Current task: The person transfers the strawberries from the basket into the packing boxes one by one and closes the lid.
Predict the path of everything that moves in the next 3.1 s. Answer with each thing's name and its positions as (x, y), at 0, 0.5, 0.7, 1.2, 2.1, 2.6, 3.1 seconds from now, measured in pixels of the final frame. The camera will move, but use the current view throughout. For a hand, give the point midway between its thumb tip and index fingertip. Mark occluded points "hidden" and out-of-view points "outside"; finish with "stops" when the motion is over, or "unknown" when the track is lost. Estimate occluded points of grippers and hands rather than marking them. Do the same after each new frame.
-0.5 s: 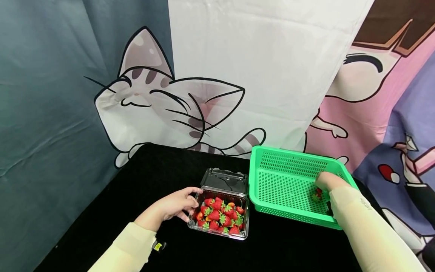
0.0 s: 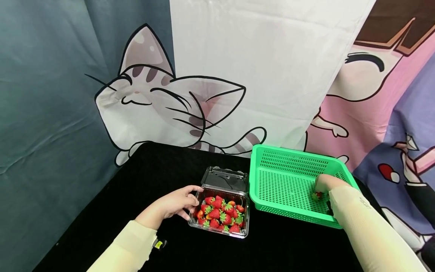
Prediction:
red strawberry: (319, 191) (319, 190) (316, 175) (297, 163) (220, 217) (216, 224) (214, 223)

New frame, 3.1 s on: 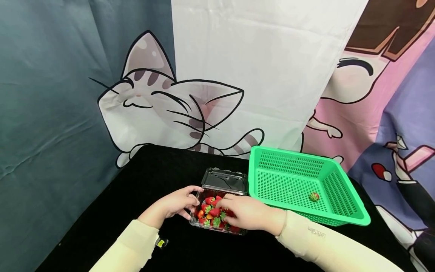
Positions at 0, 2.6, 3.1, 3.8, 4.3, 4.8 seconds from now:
red strawberry: (314, 196) hidden (312, 194) (305, 168) (281, 175) (229, 200)

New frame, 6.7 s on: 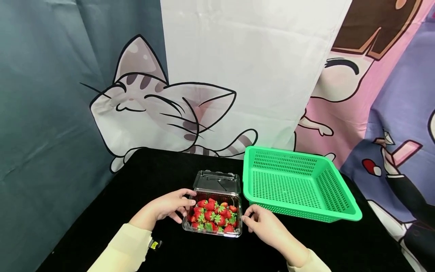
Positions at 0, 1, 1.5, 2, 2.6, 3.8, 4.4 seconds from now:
left hand: (194, 199) (191, 191) (190, 193) (188, 193) (185, 196) (185, 215) (187, 218)

